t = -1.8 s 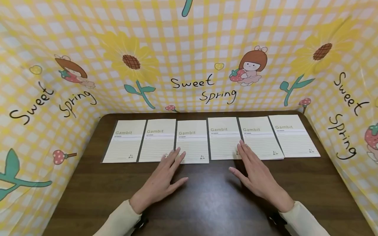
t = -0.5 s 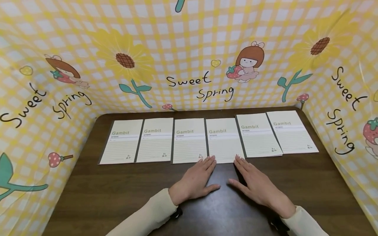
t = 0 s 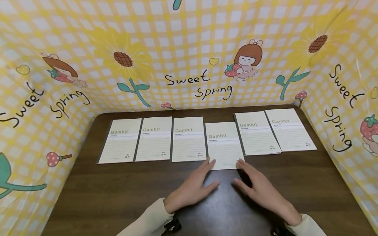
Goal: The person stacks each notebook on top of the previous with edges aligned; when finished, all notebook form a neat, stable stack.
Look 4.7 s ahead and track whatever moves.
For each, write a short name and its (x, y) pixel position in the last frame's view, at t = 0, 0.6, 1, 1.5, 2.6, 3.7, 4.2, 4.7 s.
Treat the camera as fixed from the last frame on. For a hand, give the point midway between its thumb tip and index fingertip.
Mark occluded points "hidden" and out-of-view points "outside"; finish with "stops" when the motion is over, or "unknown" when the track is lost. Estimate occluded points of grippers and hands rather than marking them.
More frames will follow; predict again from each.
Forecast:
cream Gambit notebook: (224, 145) (225, 145) (225, 147) (223, 146) (188, 139) stops
left hand: (210, 169) (195, 158) (202, 160) (199, 160) (166, 154) stops
right hand: (229, 169) (242, 159) (237, 161) (235, 161) (200, 154) stops

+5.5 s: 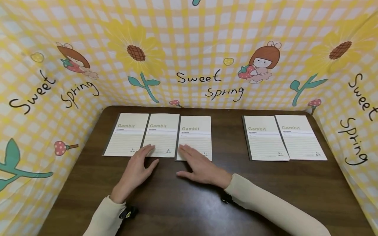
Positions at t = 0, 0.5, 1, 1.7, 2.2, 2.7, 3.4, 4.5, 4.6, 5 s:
cream Gambit notebook: (161, 135) (161, 135) (159, 140) (156, 154) (156, 154) (156, 154) (153, 157) (179, 146) (182, 144) (193, 139)
left hand: (152, 153) (153, 159) (152, 164) (148, 179) (130, 164) (126, 165) (126, 166) (154, 156) (158, 154) (168, 149)
right hand: (173, 159) (158, 166) unknown

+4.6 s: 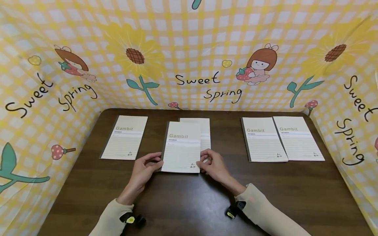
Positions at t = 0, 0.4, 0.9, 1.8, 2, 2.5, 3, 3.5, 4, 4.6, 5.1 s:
cream Gambit notebook: (181, 146) (192, 141) stops
left hand: (157, 156) (167, 151) (171, 149) (170, 150) (170, 150) (169, 150) (157, 156) (136, 161) (116, 157) (120, 160) (126, 170)
right hand: (192, 159) (201, 153) (203, 149) (203, 150) (203, 150) (203, 151) (176, 176) (151, 181) (132, 173) (128, 172) (135, 175)

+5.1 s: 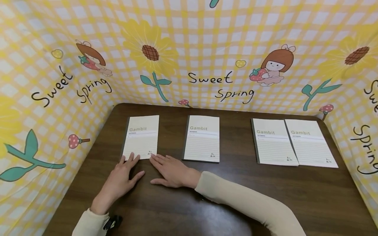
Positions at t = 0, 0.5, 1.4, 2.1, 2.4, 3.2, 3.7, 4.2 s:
cream Gambit notebook: (141, 137) (150, 147) (155, 151) (154, 158) (154, 162) (172, 147) (194, 140) (202, 137)
left hand: (137, 163) (148, 178) (139, 168) (128, 168) (130, 171) (148, 156) (170, 147) (178, 142)
right hand: (145, 169) (158, 181) (165, 174) (171, 170) (167, 172) (184, 161) (202, 155) (210, 150)

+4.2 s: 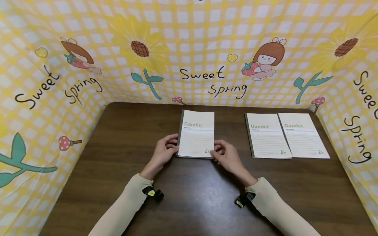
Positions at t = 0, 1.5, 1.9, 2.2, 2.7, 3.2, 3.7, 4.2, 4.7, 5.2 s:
cream Gambit notebook: (268, 135) (268, 135) (268, 135) (268, 135) (268, 135) (268, 135) (269, 135) (266, 137) (256, 143) (253, 144)
left hand: (173, 140) (174, 142) (176, 140) (187, 143) (218, 157) (245, 166) (251, 165) (247, 167) (237, 175) (236, 177)
right hand: (205, 147) (206, 148) (208, 148) (216, 155) (250, 157) (273, 159) (270, 161) (267, 163) (258, 172) (255, 173)

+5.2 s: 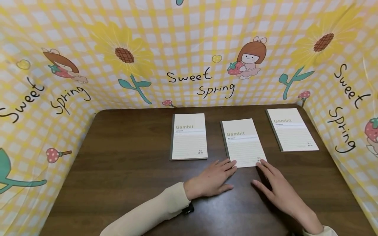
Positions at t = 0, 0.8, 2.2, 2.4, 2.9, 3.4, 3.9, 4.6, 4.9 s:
cream Gambit notebook: (243, 142) (246, 148) (202, 138) (195, 136) (189, 135) stops
left hand: (229, 176) (220, 157) (178, 152) (171, 149) (167, 147) (165, 147) (165, 147) (193, 162) (210, 167)
right hand: (247, 170) (259, 160) (213, 152) (205, 149) (199, 148) (198, 148) (198, 146) (223, 159) (240, 160)

